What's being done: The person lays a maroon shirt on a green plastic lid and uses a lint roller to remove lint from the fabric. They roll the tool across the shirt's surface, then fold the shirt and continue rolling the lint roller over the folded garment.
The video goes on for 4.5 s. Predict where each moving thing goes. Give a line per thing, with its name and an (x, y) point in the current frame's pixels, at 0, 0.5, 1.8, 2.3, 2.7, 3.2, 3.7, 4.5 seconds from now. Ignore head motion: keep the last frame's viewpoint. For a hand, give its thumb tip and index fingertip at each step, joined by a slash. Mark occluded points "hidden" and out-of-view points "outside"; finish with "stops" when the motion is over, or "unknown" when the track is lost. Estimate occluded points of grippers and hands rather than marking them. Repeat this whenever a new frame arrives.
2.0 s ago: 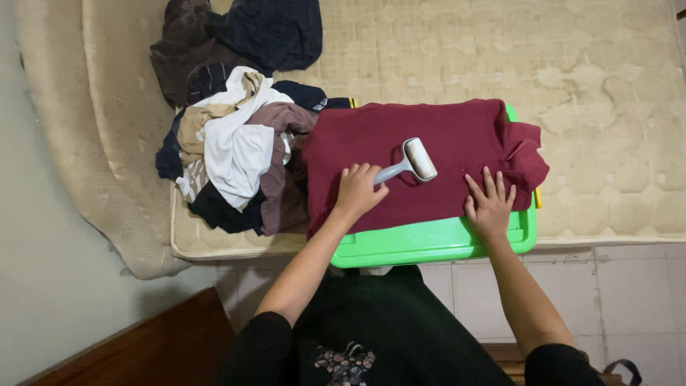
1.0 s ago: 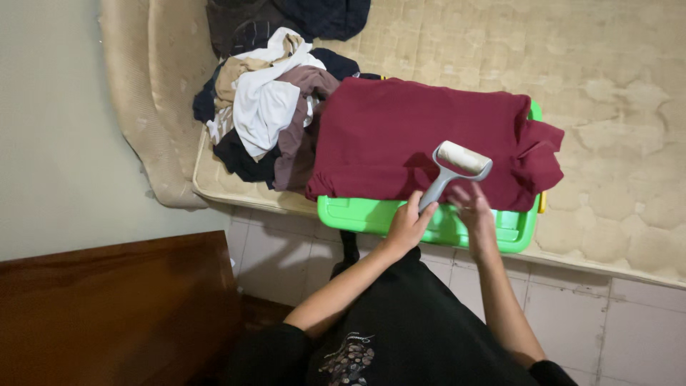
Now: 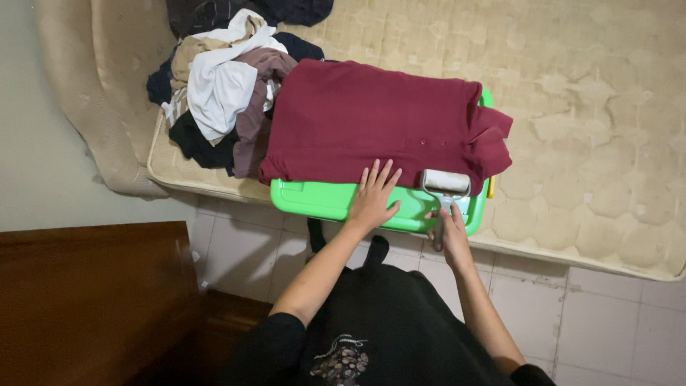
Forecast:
grey and white lint roller: (445, 193) (442, 184) (438, 189) (433, 189) (431, 194) (430, 176) (438, 188) (442, 180)
left hand: (400, 202)/(400, 168) (400, 196)/(396, 162) (399, 190)/(395, 162) (396, 192)/(391, 164) (392, 192)/(388, 163) (391, 193)/(388, 164) (386, 184)/(381, 162) (386, 186)/(385, 164)
right hand: (445, 209)/(443, 197) (439, 210)/(441, 189) (442, 206)/(436, 192) (438, 206)/(432, 192) (434, 213)/(428, 197) (433, 195)/(427, 180) (441, 209)/(436, 192) (441, 206)/(442, 182)

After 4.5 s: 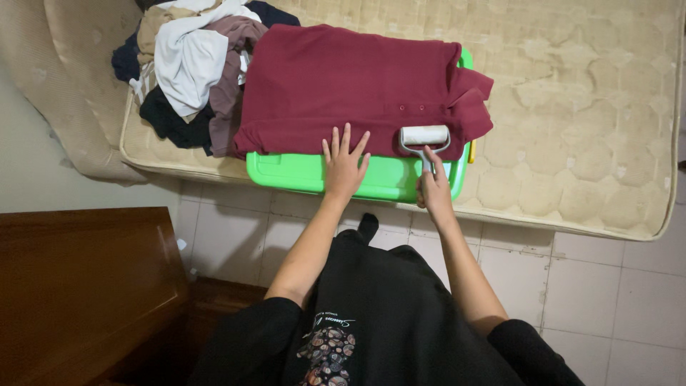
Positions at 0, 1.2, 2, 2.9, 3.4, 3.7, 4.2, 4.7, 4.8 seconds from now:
grey and white lint roller: (426, 146) (427, 155) (423, 146) (435, 144) (435, 153) (436, 138) (437, 152) (438, 154) (438, 157)
right hand: (425, 172)/(426, 149) (428, 180)/(421, 164) (426, 169)/(420, 149) (433, 175)/(436, 153) (433, 182)/(433, 159) (431, 168)/(431, 146) (437, 182)/(434, 162) (437, 188)/(435, 166) (438, 190)/(436, 168)

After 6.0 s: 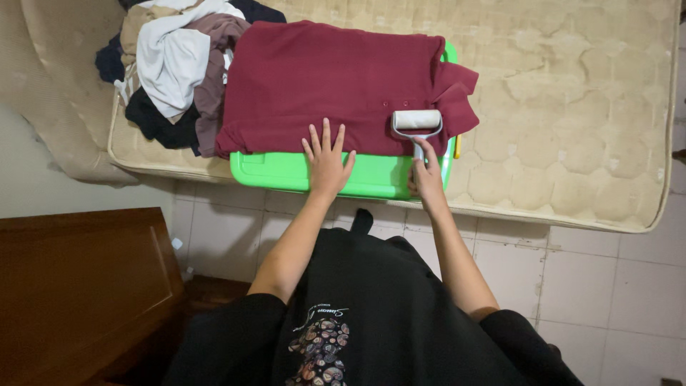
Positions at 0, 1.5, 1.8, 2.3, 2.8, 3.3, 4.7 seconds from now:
grey and white lint roller: (417, 131) (408, 128) (407, 154) (406, 132) (408, 151) stops
left hand: (354, 153)/(341, 126) (355, 153)/(343, 126) (355, 151)/(343, 124) (355, 152)/(343, 124) (360, 156)/(347, 128) (366, 153)/(359, 126) (360, 147)/(360, 119)
right hand: (415, 161)/(414, 140) (407, 158)/(406, 137) (406, 186)/(405, 164) (402, 163)/(403, 141) (407, 183)/(407, 161) stops

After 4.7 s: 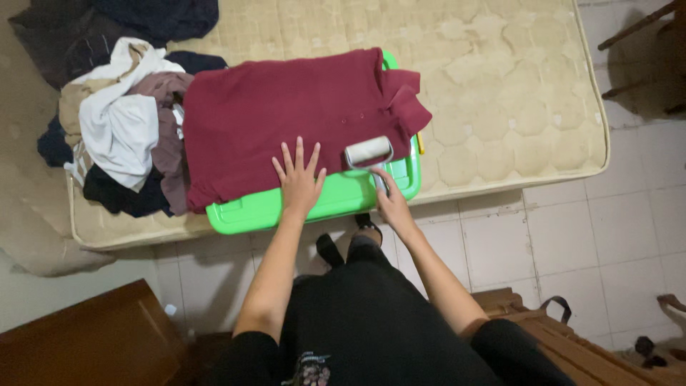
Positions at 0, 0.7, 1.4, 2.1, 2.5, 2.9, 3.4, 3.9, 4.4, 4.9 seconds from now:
grey and white lint roller: (372, 161) (364, 151) (363, 155) (358, 146) (363, 165) (354, 148) (360, 154) (357, 154) (358, 151) (357, 110)
right hand: (379, 191)/(372, 170) (373, 182)/(367, 161) (371, 182)/(366, 162) (366, 171)/(359, 152) (374, 192)/(366, 171) (363, 174)/(358, 155) (373, 179)/(366, 160) (369, 180)/(362, 160) (369, 176)/(362, 155) (367, 141)/(362, 119)

